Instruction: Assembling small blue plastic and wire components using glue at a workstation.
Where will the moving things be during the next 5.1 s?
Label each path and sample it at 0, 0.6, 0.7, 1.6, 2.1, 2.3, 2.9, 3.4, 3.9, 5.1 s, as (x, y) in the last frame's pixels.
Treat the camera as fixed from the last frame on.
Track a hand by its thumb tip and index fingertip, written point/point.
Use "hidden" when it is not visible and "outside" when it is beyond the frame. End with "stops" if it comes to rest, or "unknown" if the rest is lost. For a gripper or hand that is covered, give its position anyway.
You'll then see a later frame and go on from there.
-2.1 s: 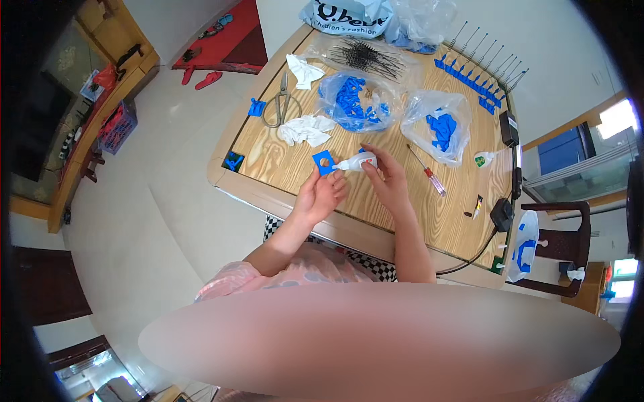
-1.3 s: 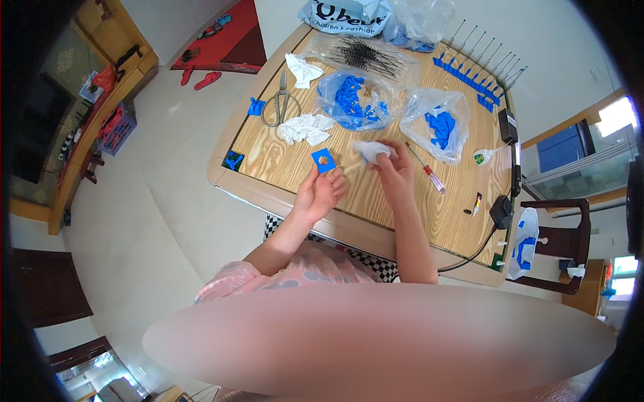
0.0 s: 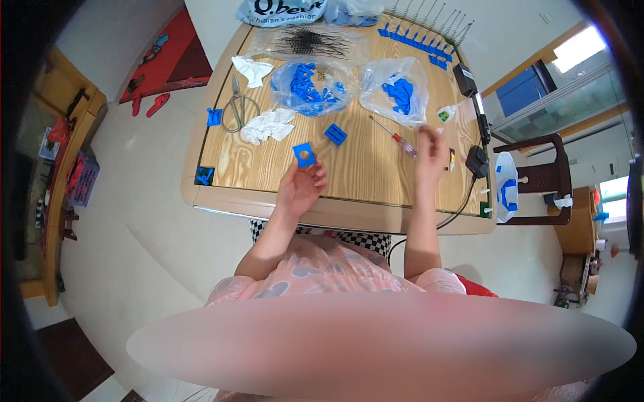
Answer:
blue plastic housing with round hole: (304, 155) (336, 172) (338, 173) (368, 123) (365, 123) (345, 125) (318, 128) (311, 122) stops
blue ribbed plastic base plate: (335, 134) (335, 134) (335, 134) (328, 138) (328, 133) (323, 130) (313, 131) (304, 127) stops
left hand: (292, 157)/(313, 154) (322, 167)/(352, 173) (325, 168)/(354, 174) (328, 146)/(325, 135) (328, 141)/(330, 120) (323, 138)/(320, 120) (314, 136)/(314, 122) (308, 133)/(307, 119) (306, 132)/(305, 119) unknown
right hand: (419, 135)/(421, 128) (343, 164)/(326, 169) (340, 164)/(323, 168) (384, 121)/(365, 116) (380, 122)/(366, 117) (352, 132)/(351, 121) (319, 140)/(317, 121) (312, 134)/(308, 119) stops

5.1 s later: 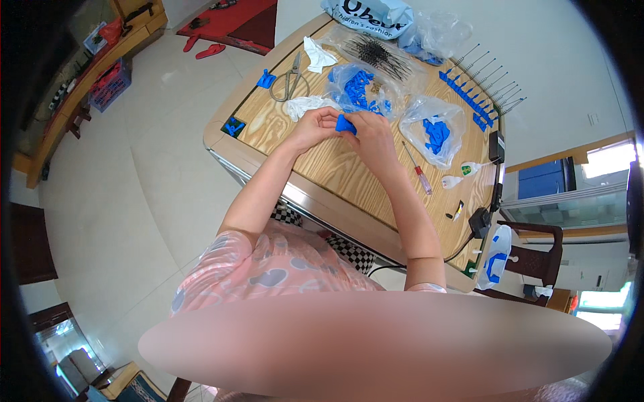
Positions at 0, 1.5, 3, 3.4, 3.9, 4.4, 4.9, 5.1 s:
blue plastic housing with round hole: (346, 125) (341, 120) (359, 139) (389, 145) stops
blue ribbed plastic base plate: (340, 125) (341, 121) (357, 141) hidden hidden hidden hidden hidden
right hand: (344, 132)/(347, 119) (347, 147)/(367, 112) (357, 149)/(370, 136) (386, 144)/(397, 138) (328, 159)/(335, 145) (332, 156)/(339, 143) (336, 153)/(342, 141) (339, 153)/(344, 139)

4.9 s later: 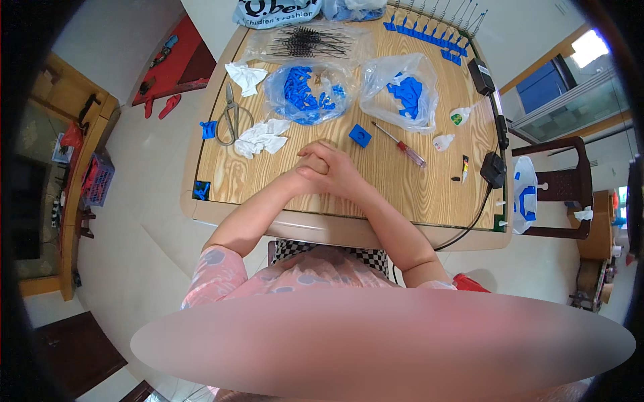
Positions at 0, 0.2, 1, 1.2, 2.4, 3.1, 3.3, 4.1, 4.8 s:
left hand: (332, 179)/(337, 171) (330, 177)/(336, 169) (311, 97)/(310, 95) (308, 76)/(311, 76) (323, 101)/(321, 96) (323, 98)/(322, 94) (319, 102)/(318, 97) (321, 103)/(324, 100) (306, 141)/(306, 135)
right hand: (303, 173)/(305, 156) (306, 171)/(306, 152) (308, 168)/(328, 169) (308, 170)/(326, 171) (312, 164)/(322, 158) (313, 166)/(322, 159) stops

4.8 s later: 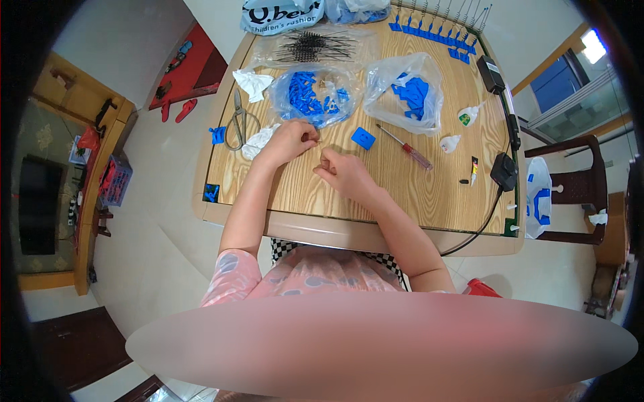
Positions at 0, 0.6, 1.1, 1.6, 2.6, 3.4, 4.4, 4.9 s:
tiny blue plastic cap: hidden hidden (315, 102) (328, 146) (337, 136) stops
blue plastic sleeve tube: hidden hidden hidden hidden (317, 104) (332, 132) stops
left hand: (312, 145)/(312, 139) (306, 110)/(308, 105) (315, 112)/(314, 104) (326, 149)/(326, 139) (320, 107)/(317, 101) (330, 136)/(334, 128) stops
right hand: (317, 174)/(326, 165) (318, 173)/(329, 166) (319, 168)/(326, 158) (331, 146)/(335, 143) (337, 140)/(340, 139) (347, 133)/(345, 130) (346, 131)/(345, 126) (345, 131)/(346, 133)

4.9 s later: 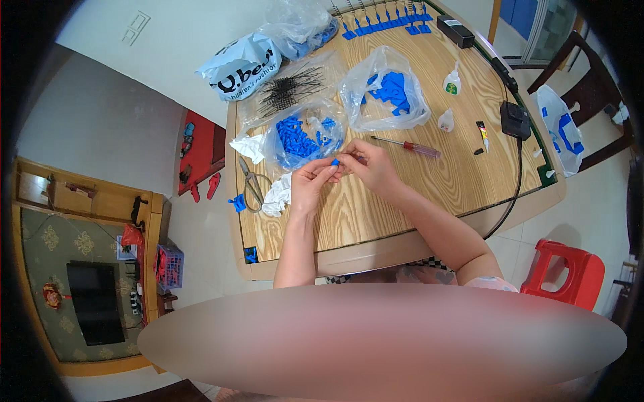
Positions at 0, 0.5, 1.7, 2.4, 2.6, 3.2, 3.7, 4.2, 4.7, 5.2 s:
blue plastic sleeve tube: (333, 164) (333, 164) (332, 163) (325, 170) (328, 171) (310, 180) stops
left hand: (333, 168)/(334, 160) (334, 168)/(334, 159) (333, 168)/(334, 158) (335, 169)/(333, 159) (337, 168)/(333, 158) (312, 179)/(309, 176) (312, 176)/(309, 171) (312, 170)/(310, 166) stops
right hand: (341, 157)/(344, 158) (341, 158)/(346, 160) (341, 158)/(343, 158) (340, 160)/(342, 161) (343, 161)/(346, 160) (342, 198)/(344, 193) (346, 193)/(345, 186) (354, 145)/(354, 141) (323, 93)/(326, 90) (327, 73)/(328, 70)

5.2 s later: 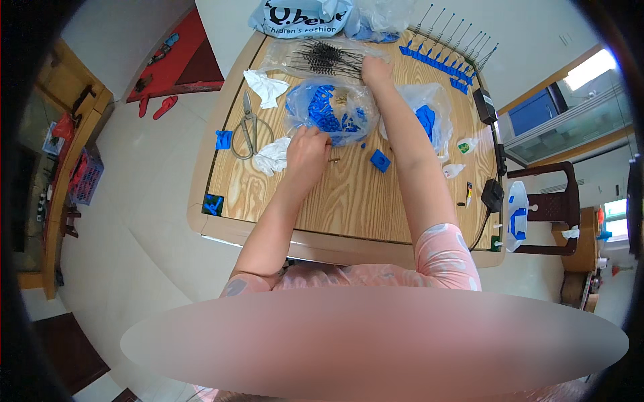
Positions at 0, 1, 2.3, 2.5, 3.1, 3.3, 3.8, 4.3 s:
black coiled antenna wire: hidden (352, 59) (400, 193) stops
tiny brass fitting: hidden hidden hidden hidden (338, 114) (338, 141) (335, 171) (336, 172)
left hand: (327, 146)/(327, 144) (326, 144)/(324, 141) (339, 117)/(338, 113) (336, 121)/(335, 118) (338, 119)/(334, 114) (335, 143)/(332, 140) (332, 177)/(330, 168) (334, 177)/(331, 170)
right hand: (367, 67)/(368, 65) (374, 53)/(375, 48) (400, 143)/(401, 142) (400, 144)/(402, 140) (398, 140)/(399, 135) (382, 147)/(381, 140) (341, 175)/(343, 171) (340, 177)/(343, 172)

